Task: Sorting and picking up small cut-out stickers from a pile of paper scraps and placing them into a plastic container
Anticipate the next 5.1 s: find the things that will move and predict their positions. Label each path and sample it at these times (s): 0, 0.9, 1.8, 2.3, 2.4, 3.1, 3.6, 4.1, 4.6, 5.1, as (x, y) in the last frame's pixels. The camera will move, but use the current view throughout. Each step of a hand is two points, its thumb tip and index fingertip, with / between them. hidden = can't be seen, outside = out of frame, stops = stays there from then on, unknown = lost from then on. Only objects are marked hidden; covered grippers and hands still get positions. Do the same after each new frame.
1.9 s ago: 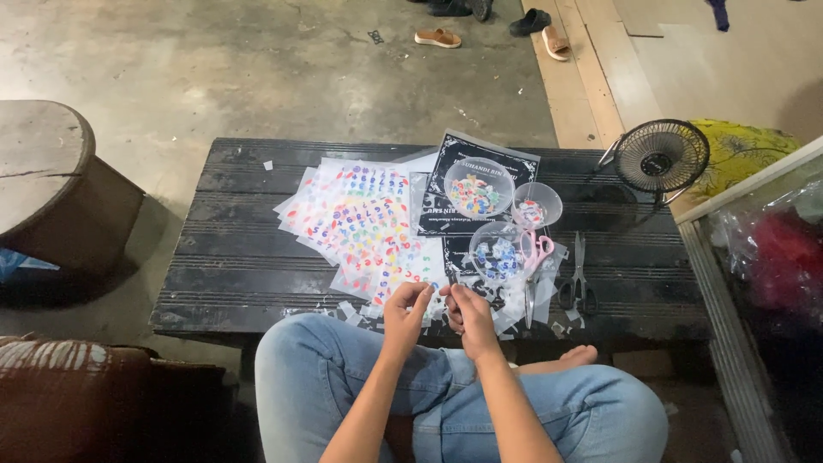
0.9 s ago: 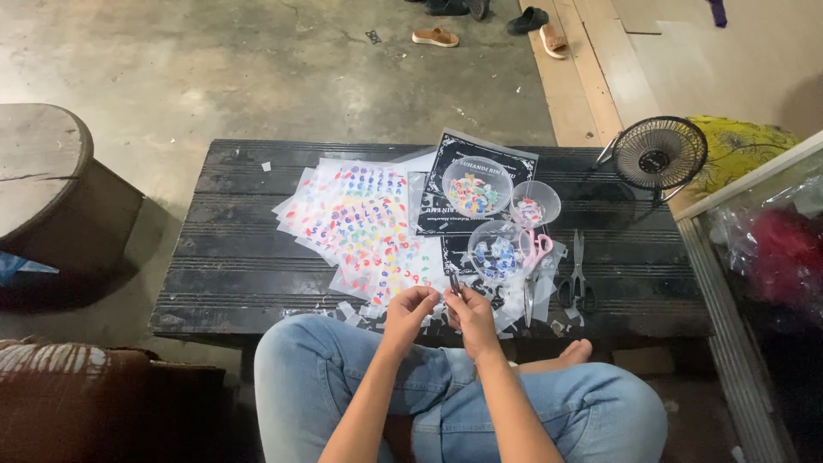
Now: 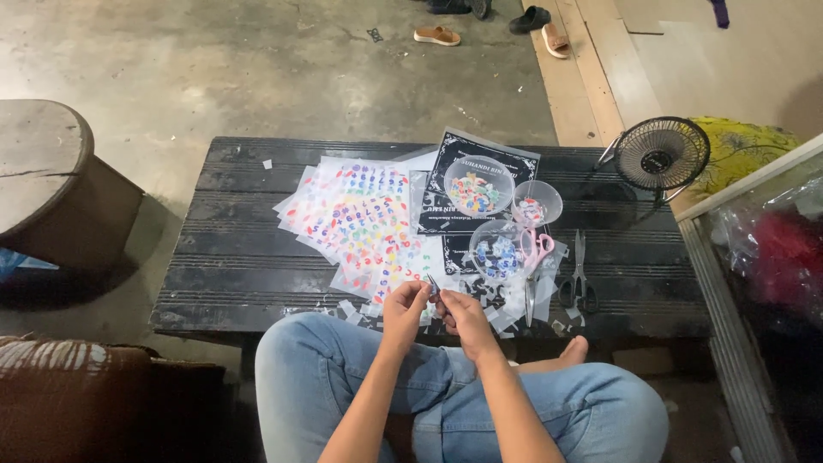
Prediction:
small thread snips: (435, 288) (444, 284) (444, 282) (477, 266) (500, 250) (520, 229) (535, 213) (492, 236) (511, 256) (512, 261)
strip of green letter stickers: (426, 262) (426, 262) (426, 262) (426, 262) (426, 262) (426, 262) (426, 262) (426, 262) (426, 262) (423, 245)
left hand: (432, 288)/(435, 287) (429, 287)/(431, 289) (434, 289)/(435, 288) (430, 286)/(431, 287) (426, 284)/(427, 286) (426, 286)/(426, 288) (426, 286)/(430, 288) (446, 315)/(439, 314) (424, 307)/(426, 314) (430, 281)/(425, 271)
right hand: (443, 291)/(431, 300) (451, 288)/(439, 298) (450, 285)/(440, 302) (463, 272)/(470, 277) (486, 254)/(494, 264) (501, 256)/(510, 254) (525, 220)/(533, 216) (477, 236)/(483, 231) (497, 254)/(504, 250) (499, 261)/(503, 253)

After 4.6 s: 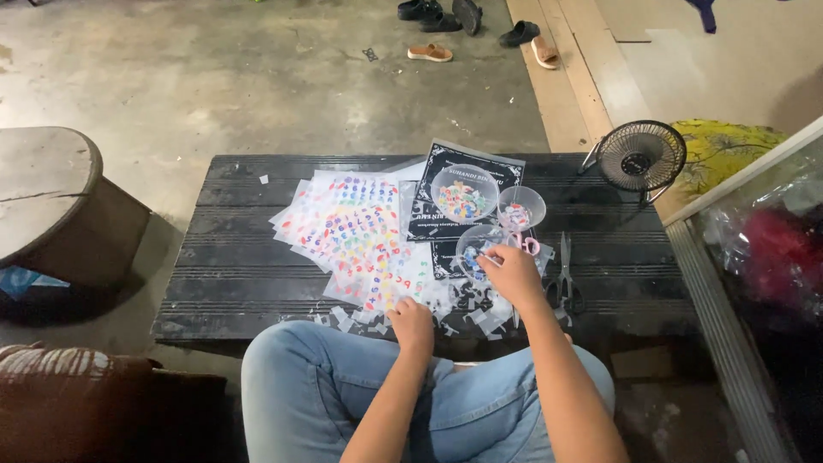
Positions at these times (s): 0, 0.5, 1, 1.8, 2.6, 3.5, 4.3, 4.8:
small thread snips: (491, 260) (492, 265) (456, 268) (502, 238) (453, 267) (431, 268) stops
strip of green letter stickers: (414, 271) (410, 253) (410, 228) (458, 268) (431, 298) (410, 302) stops
left hand: (415, 314)/(417, 320) (418, 287)/(413, 278) (413, 273)/(409, 268) (438, 311)/(438, 307) (433, 289)/(435, 287) (412, 272)/(414, 272) (418, 277)/(421, 274) (418, 277)/(420, 274)
right hand: (478, 258)/(485, 254) (480, 265)/(485, 258) (439, 272)/(441, 264) (476, 244)/(479, 246) (442, 272)/(439, 275) (442, 271)/(434, 269) (445, 279)/(435, 274) (446, 276)/(436, 276)

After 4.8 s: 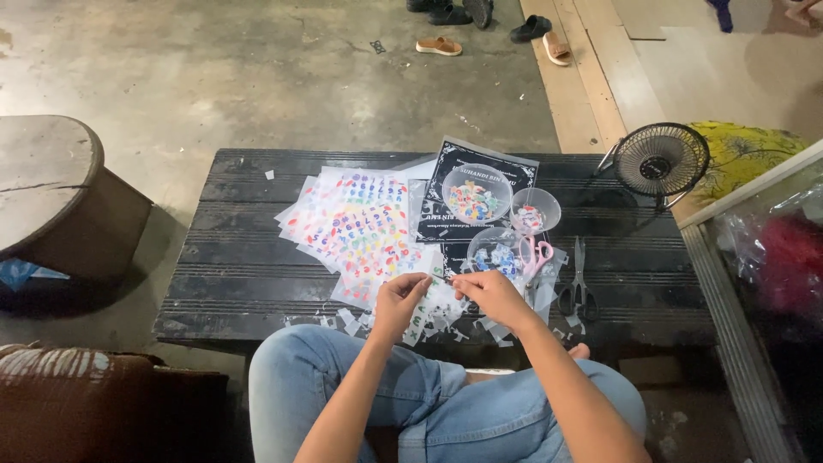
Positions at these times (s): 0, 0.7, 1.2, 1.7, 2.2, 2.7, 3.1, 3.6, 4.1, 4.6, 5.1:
small thread snips: (444, 278) (444, 280) (444, 282) (468, 279) (467, 281) (471, 275) (451, 285) (447, 284) (446, 283) (447, 283) (468, 279)
strip of green letter stickers: (422, 309) (422, 311) (422, 313) (423, 316) (431, 326) (428, 323) (420, 315) (424, 319) stops
left hand: (430, 281)/(431, 278) (432, 283)/(434, 278) (434, 285)/(437, 281) (437, 289)/(441, 286) (444, 301)/(450, 297) (444, 298)/(448, 295) (431, 284)/(434, 283) (439, 290)/(441, 288) (438, 291)/(441, 287) (439, 291)/(442, 287) (444, 297)/(448, 293)

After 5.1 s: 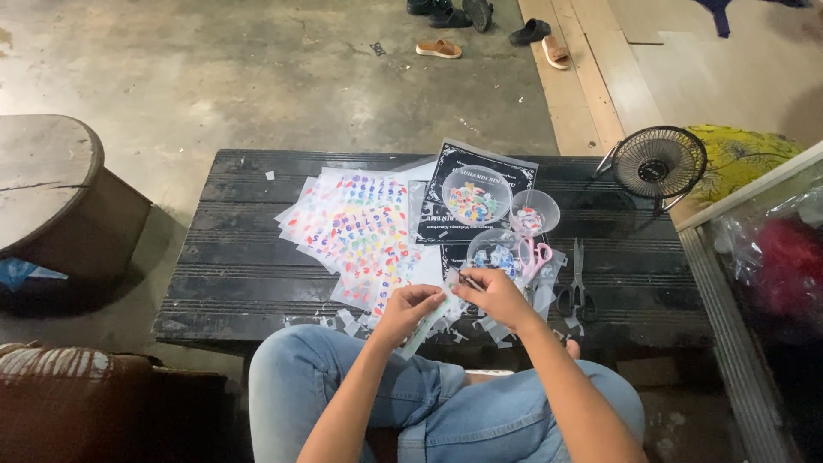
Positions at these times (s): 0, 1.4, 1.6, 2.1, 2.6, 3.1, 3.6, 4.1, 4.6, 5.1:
small thread snips: (468, 280) (495, 265) (494, 265) (490, 269) (460, 285) (451, 280) (464, 283) (453, 304) (459, 319) (442, 312)
strip of green letter stickers: (427, 323) (419, 321) (427, 320) (421, 282) (449, 258) stops
green cut-out sticker: hidden hidden hidden hidden (449, 295) (435, 280) (436, 287) (436, 301) (438, 319) (423, 305)
left hand: (444, 298)/(448, 294) (415, 282)/(414, 278) (420, 286)/(417, 281) (408, 277)/(401, 276) (451, 301)/(450, 296) (430, 283)/(430, 283) (431, 284)/(433, 285) (440, 307)/(440, 308) (437, 321)/(439, 324) (417, 304)/(419, 303)
right hand: (459, 285)/(454, 279) (484, 265)/(482, 267) (482, 265)/(482, 266) (477, 270)/(477, 275) (457, 296)/(459, 306) (458, 281)/(452, 284) (448, 284)/(446, 283) (442, 308)/(439, 311) (447, 317)/(442, 326) (450, 321)/(435, 317)

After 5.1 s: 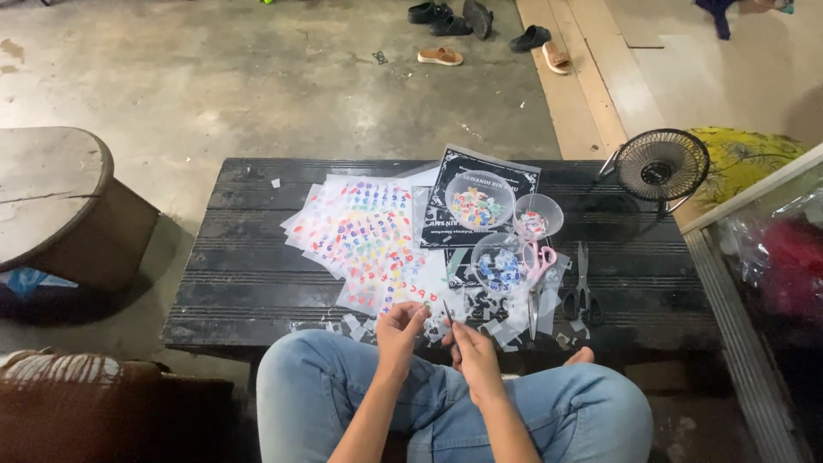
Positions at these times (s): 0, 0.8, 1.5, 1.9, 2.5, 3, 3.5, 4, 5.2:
small thread snips: (449, 316) (442, 314) (442, 314) (440, 315) (437, 317) (450, 315) (471, 323) (476, 319) (438, 317)
green cut-out sticker: (430, 310) (437, 313) (436, 311) (430, 309) (426, 308) (429, 310) (452, 319) (458, 331) (431, 310)
left hand: (423, 309)/(425, 308) (434, 314)/(435, 314) (432, 313)/(434, 312) (422, 307)/(429, 313) (418, 306)/(423, 319) (422, 308)/(427, 320) (449, 326)/(451, 331) (453, 332)/(458, 333) (430, 314)/(433, 314)
right hand: (457, 326)/(442, 321) (451, 324)/(444, 317) (452, 325)/(441, 320) (450, 325)/(438, 321) (448, 326)/(435, 327) (458, 322)/(441, 321) (460, 322)/(455, 324) (463, 320)/(458, 322) (446, 326)/(434, 322)

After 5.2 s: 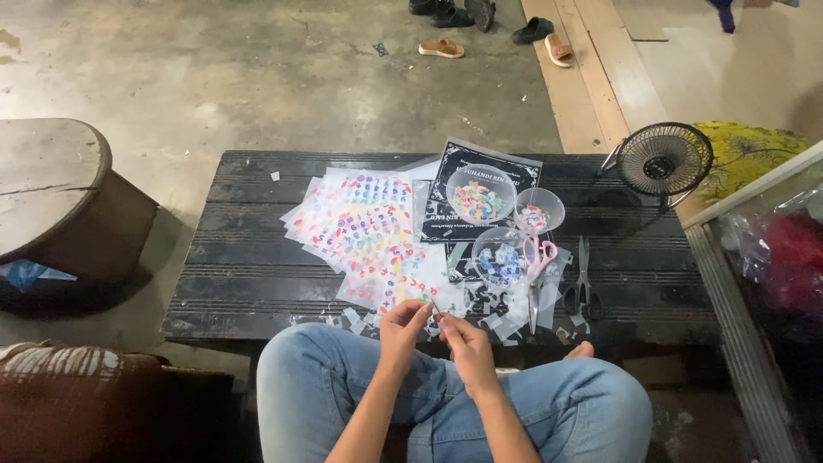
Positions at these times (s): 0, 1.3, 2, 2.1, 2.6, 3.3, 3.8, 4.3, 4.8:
right hand: (446, 319)/(433, 315) (445, 320)/(435, 318) (449, 318)/(435, 321) (449, 319)/(436, 318) (447, 320)/(434, 321) (446, 319)/(440, 336) (447, 320)/(442, 338) stops

